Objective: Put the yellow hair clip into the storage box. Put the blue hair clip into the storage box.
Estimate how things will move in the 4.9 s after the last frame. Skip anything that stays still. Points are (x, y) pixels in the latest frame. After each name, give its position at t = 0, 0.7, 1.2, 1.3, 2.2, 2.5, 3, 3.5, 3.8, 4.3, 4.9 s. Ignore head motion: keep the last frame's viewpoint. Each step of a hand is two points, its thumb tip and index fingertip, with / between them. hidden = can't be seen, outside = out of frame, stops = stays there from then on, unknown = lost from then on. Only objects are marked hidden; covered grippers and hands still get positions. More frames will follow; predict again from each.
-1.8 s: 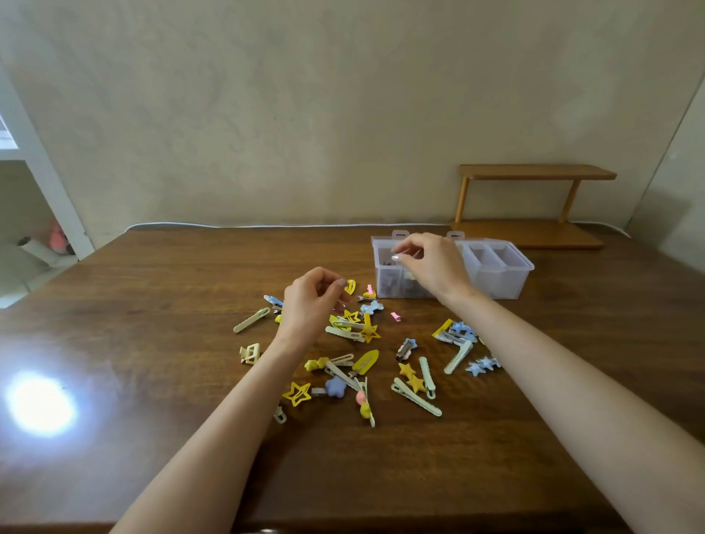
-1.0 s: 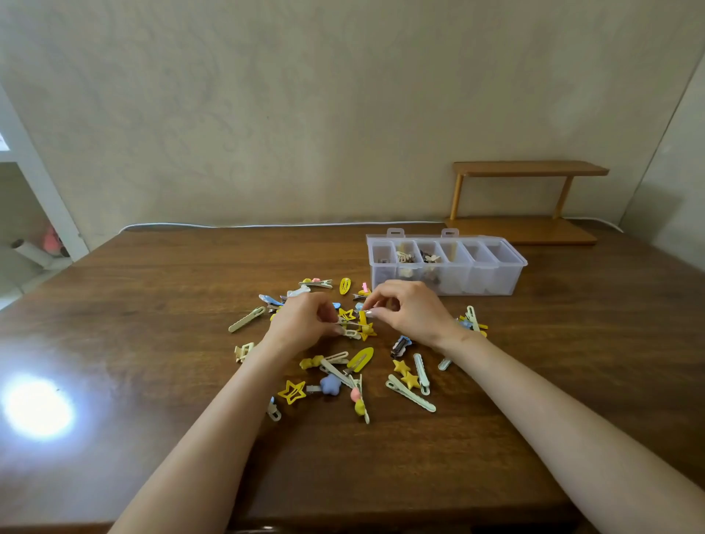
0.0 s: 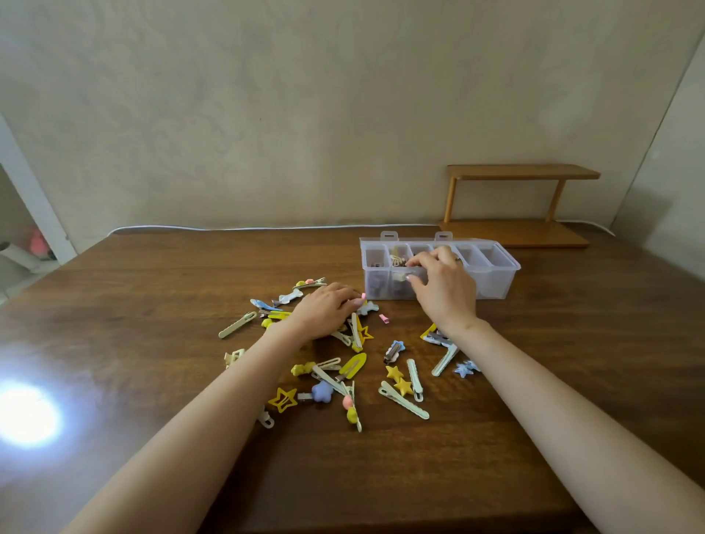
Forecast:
clear plastic storage box: (438, 269) (440, 270) (383, 271) (377, 272) (369, 276) stops
pile of colorful hair clips: (346, 336) (350, 337) (348, 339) (348, 340) (356, 350) (367, 356) (365, 353) (365, 344) (364, 347) (361, 347) (371, 347)
blue cloud hair clip: hidden (252, 407) (252, 407) (252, 407) (252, 407) (269, 414) (281, 400) (292, 387) (298, 379) (321, 374) (335, 327)
yellow open star clip: (283, 400) (283, 400) (283, 400) (283, 400) (283, 400) (283, 399) (285, 397) hidden hidden hidden (311, 361)
blue flower hair clip: (322, 392) (322, 392) (322, 392) (322, 392) (322, 392) (322, 392) (322, 392) (341, 368) (341, 375) (371, 390) (371, 390)
long pale green hair clip: (404, 401) (404, 401) (404, 401) (404, 401) (404, 401) (404, 401) (404, 401) (404, 401) (404, 401) (379, 392) (402, 376)
yellow double star hair clip: (399, 380) (399, 380) (399, 380) (399, 380) (399, 380) (387, 382) (385, 385) (383, 380) (385, 384) (378, 372) (386, 369)
blue multi-star hair clip: (466, 369) (466, 369) (463, 368) (463, 368) (459, 366) (419, 379) (416, 384) (414, 374) (412, 367) hidden hidden
left hand: (361, 297)/(359, 294) (321, 299)/(333, 292) (326, 315)/(338, 311) (325, 312)/(337, 308) (307, 318)/(306, 314) (364, 314)/(364, 308) (276, 432)/(306, 331) (366, 379)/(345, 303) (333, 370)/(322, 308) (318, 385)/(312, 366) (326, 326)/(333, 319)
right hand: (411, 273)/(410, 261) (408, 270)/(404, 262) (348, 272)/(344, 268) (343, 273)/(337, 268) (424, 303)/(416, 308) (378, 302)/(365, 306) (418, 390)/(387, 315) (383, 371)/(376, 305) (384, 359)/(381, 328) (380, 391)/(389, 376) (363, 331)/(364, 321)

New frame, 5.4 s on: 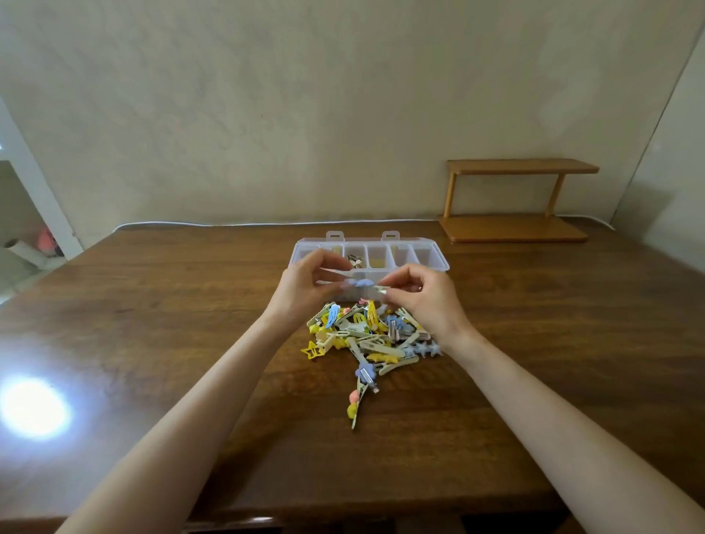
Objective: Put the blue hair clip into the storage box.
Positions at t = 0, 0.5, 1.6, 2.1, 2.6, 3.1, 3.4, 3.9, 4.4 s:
blue cloud hair clip: (361, 284) (377, 256) hidden hidden hidden hidden hidden hidden hidden
slim pale green hair clip: hidden hidden (335, 291) (389, 252) hidden hidden hidden hidden hidden
blue oval snap clip: (333, 315) (333, 315) (333, 315) (335, 317) (333, 304) (350, 293) (381, 256) hidden hidden
left hand: (345, 285)/(346, 269) (322, 298)/(324, 292) (323, 293)/(318, 296) (342, 313)/(333, 304) (340, 293)/(339, 284) (348, 298)/(342, 281) (338, 289)/(336, 281) (347, 301)/(345, 293) (342, 307)/(339, 302)
right hand: (384, 292)/(383, 285) (393, 249)/(385, 252) (353, 294)/(342, 279) (396, 250)/(398, 249) (384, 265)/(373, 262) (350, 294)/(351, 287) (398, 257)/(399, 255) (415, 260)/(409, 252) (387, 299)/(390, 297)

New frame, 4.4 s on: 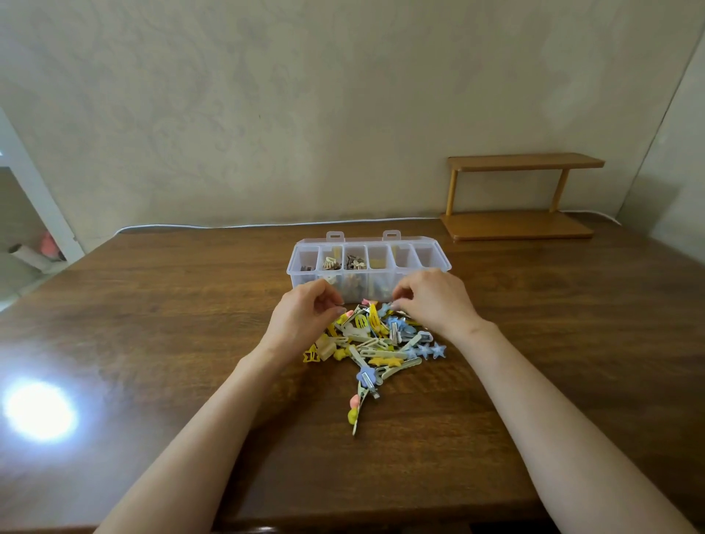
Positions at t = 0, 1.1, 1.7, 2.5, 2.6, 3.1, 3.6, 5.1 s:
cream claw clip: (325, 346) (327, 347) (327, 322) (297, 242) (304, 240) (310, 264) stops
left hand: (342, 308)/(339, 304) (331, 342)/(321, 338) (331, 315)/(322, 316) (288, 236)/(285, 238) (293, 235)/(291, 237) (295, 241)/(291, 249) (335, 293)/(334, 295) (353, 328)/(354, 321)
right hand: (387, 300)/(391, 297) (403, 252)/(391, 245) (394, 257)/(380, 253) (386, 288)/(371, 289) (386, 288)/(371, 289) (383, 290)/(368, 290) (394, 310)/(359, 316) (397, 291)/(378, 293)

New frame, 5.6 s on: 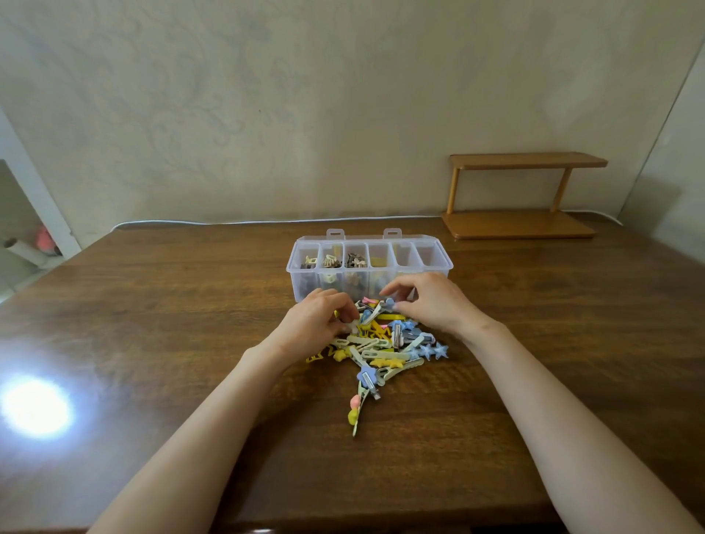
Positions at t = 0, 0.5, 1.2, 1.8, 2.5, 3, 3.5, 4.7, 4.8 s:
light blue bow hair clip: (389, 304) (427, 249) hidden hidden hidden hidden hidden hidden hidden
pale green hair clip with yellow tip: (372, 315) (374, 311) (377, 310) (370, 254) (380, 278) stops
slim yellow hair clip: (419, 320) (419, 320) (419, 320) (419, 320) (419, 320) (414, 318) (423, 264) hidden hidden
yellow snap clip: (391, 317) (391, 317) (391, 317) (391, 317) (391, 317) (391, 317) (393, 316) (371, 298) (377, 281)
left hand: (348, 322)/(358, 315) (368, 315)/(358, 309) (364, 314)/(357, 309) (359, 265)/(352, 264) (368, 264)/(360, 259) (379, 297)/(379, 294) (384, 311)/(390, 301) (378, 283)/(372, 275) (376, 284)/(370, 273)
right hand: (396, 302)/(380, 295) (431, 250)/(423, 241) (432, 252)/(417, 244) (428, 254)/(412, 249) (414, 313)/(403, 310) (419, 319)/(426, 323) (430, 279)/(423, 261) (402, 272)/(390, 261) (389, 280)/(380, 270)

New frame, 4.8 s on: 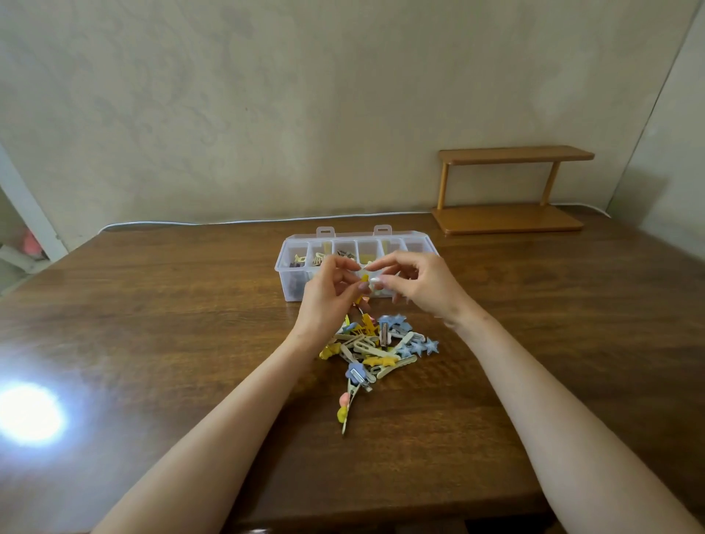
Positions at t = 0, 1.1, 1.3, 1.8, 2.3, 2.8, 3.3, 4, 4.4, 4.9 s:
blue star hair clip: hidden (386, 321) (386, 321) (388, 316) (401, 298) (403, 287) (400, 277) hidden hidden hidden
yellow open star clip: hidden hidden (369, 324) (372, 327) (371, 304) (372, 307) (372, 309) (373, 297) (382, 278) (428, 260)
yellow open star clip: hidden hidden hidden hidden (360, 326) (360, 326) (360, 326) (360, 326) (360, 326) (382, 312)
left hand: (365, 282)/(358, 270) (352, 277)/(355, 278) (352, 284)/(351, 278) (366, 317)/(363, 311) (357, 295)/(354, 294) (361, 296)/(358, 296) (358, 300)/(361, 293) (360, 284)/(359, 288) (368, 281)/(366, 278) (392, 303)/(383, 298)
right hand: (377, 277)/(368, 267) (434, 249)/(431, 233) (413, 252)/(405, 243) (391, 321)/(388, 312) (395, 296)/(389, 289) (403, 276)/(399, 273) (415, 275)/(401, 256) (372, 282)/(369, 264) (379, 285)/(368, 268) (425, 247)/(426, 237)

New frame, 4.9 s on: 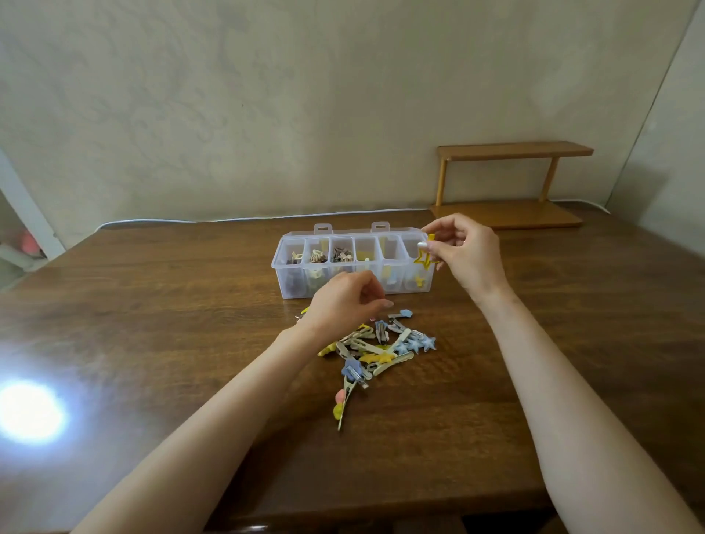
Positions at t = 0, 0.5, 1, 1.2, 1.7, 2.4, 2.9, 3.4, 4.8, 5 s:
yellow open star clip: (379, 308) (399, 295) (399, 297) (399, 303) (426, 242) hidden hidden hidden hidden hidden
small blue star hair clip: (403, 314) (403, 314) (403, 314) (405, 315) (410, 317) (405, 292) (406, 288) (406, 273) hidden hidden
left hand: (389, 299)/(380, 295) (406, 307)/(389, 304) (388, 304)/(382, 299) (399, 312)/(390, 306) (400, 317)/(393, 314) (391, 290)/(384, 287) (393, 285)/(386, 282) (390, 275)/(384, 276) (414, 330)/(400, 325) (410, 326)/(398, 321)
right hand: (422, 243)/(423, 233) (437, 240)/(422, 234) (401, 298)/(402, 284) (399, 303)/(404, 295) (435, 244)/(438, 244) (427, 257)/(408, 237) (427, 249)/(418, 221) (412, 276)/(394, 261) (433, 248)/(423, 226) (436, 248)/(424, 235)

